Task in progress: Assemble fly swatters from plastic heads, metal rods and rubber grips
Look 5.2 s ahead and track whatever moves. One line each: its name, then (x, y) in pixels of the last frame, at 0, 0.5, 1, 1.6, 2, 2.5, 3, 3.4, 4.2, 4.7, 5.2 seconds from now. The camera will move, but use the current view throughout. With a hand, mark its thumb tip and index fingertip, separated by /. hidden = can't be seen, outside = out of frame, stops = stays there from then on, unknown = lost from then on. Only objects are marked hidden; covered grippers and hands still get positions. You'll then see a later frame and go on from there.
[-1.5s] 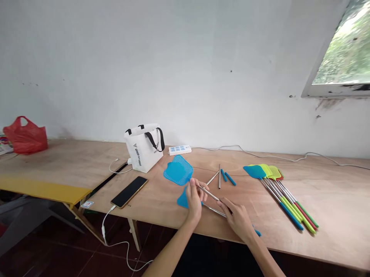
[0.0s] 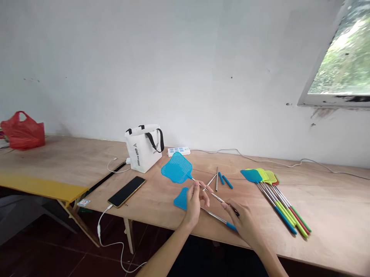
blue telescopic fly swatter: (209, 191) (203, 188) (202, 188) (202, 190) (203, 191) (199, 195) (212, 196) (217, 202) (209, 196) (208, 189) (211, 191)
left hand: (198, 181)/(204, 188) (153, 166)/(159, 172) (142, 166)/(152, 168) (139, 168)/(149, 173) (154, 173)/(164, 179) (171, 174)/(179, 179) (193, 184)/(201, 189) (217, 196)/(226, 202) (197, 182)/(204, 187) (153, 166)/(160, 173) (176, 175)/(187, 181)
right hand: (224, 205)/(223, 213) (247, 204)/(248, 209) (250, 204)/(250, 208) (246, 205)/(246, 207) (239, 205)/(239, 210) (224, 211)/(226, 221) (229, 205)/(228, 212) (219, 206)/(215, 208) (220, 204)/(221, 212) (257, 203)/(256, 209) (243, 204)/(245, 211)

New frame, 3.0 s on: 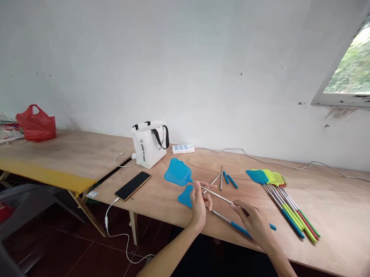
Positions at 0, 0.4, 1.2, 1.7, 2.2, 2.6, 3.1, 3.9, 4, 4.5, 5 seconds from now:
blue telescopic fly swatter: (217, 195) (222, 201) (213, 194) (213, 187) (215, 189) (220, 201) (231, 194) (223, 196) (225, 193) (220, 200) (223, 200)
blue telescopic fly swatter: (219, 214) (219, 214) (219, 214) (219, 214) (219, 214) (219, 214) (217, 214) (218, 208) (217, 206) (218, 202) (221, 203)
left hand: (198, 182)/(206, 187) (222, 195)/(231, 201) (202, 180)/(209, 185) (158, 162)/(165, 169) (182, 172)/(191, 178) (221, 196)/(232, 200) (233, 205)/(237, 215) (229, 217)/(232, 215) (227, 211)/(231, 211) (229, 210)/(235, 211) (221, 208)/(226, 203)
right hand: (234, 204)/(232, 211) (224, 205)/(219, 206) (225, 203)/(225, 211) (262, 204)/(261, 210) (248, 204)/(249, 211) (229, 207)/(222, 206) (235, 201)/(236, 204) (236, 202)/(230, 203) (240, 200)/(232, 199) (232, 206)/(226, 208) (232, 206)/(226, 204)

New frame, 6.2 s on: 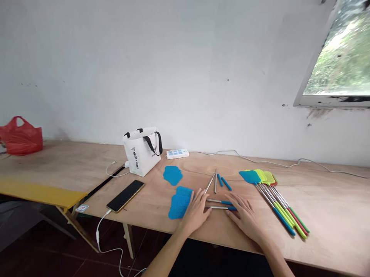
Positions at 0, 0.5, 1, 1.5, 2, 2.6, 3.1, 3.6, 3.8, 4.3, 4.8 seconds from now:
left hand: (209, 208)/(211, 196) (198, 193)/(199, 188) (176, 188)/(180, 185) (178, 188)/(181, 185) (182, 190)/(184, 184) (182, 191)/(182, 188) (183, 191)/(182, 188) (182, 191)/(182, 189) (183, 191)/(181, 190) (184, 192)/(182, 188) (186, 193)/(179, 190)
right hand: (229, 210)/(225, 195) (237, 209)/(236, 197) (237, 208)/(236, 197) (238, 208)/(236, 197) (240, 207)/(235, 198) (239, 206)/(235, 197) (239, 206)/(235, 197) (237, 208)/(235, 198) (238, 206)/(235, 200) (240, 205)/(237, 203) (240, 205)/(237, 204)

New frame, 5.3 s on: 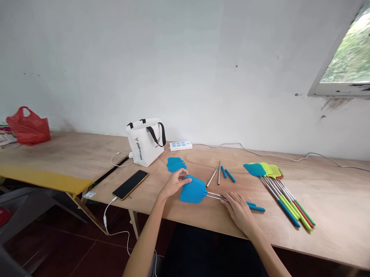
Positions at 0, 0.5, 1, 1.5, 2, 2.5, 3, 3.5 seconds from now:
blue telescopic fly swatter: (220, 196) (235, 193) (271, 197) (271, 198) (270, 197) stops
blue telescopic fly swatter: (219, 199) (233, 195) (269, 200) stops
left hand: (192, 179)/(188, 177) (190, 169)/(187, 168) (204, 189)/(204, 191) (203, 188)/(203, 190) (203, 188)/(203, 191) (204, 188)/(204, 191) (208, 194)/(206, 194) (225, 188)/(223, 173)
right hand: (224, 201)/(220, 197) (237, 198)/(227, 188) (270, 201)/(264, 190) (268, 198)/(263, 188) (269, 203)/(263, 190) (261, 199)/(254, 186) (234, 195)/(233, 181) (221, 182)/(217, 173)

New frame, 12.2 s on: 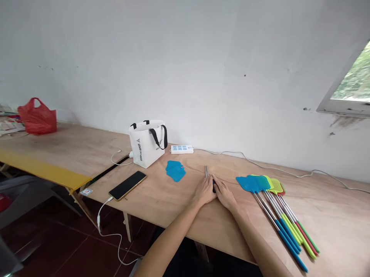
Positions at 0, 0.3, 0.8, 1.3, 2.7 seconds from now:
left hand: (216, 191)/(214, 175) (216, 191)/(216, 174) (214, 188)/(218, 179) (209, 185)/(216, 183) (218, 189)/(215, 186)
right hand: (215, 184)/(212, 175) (215, 183)/(212, 176) (218, 187)/(213, 179) (216, 187)/(214, 181) (218, 185)/(213, 182)

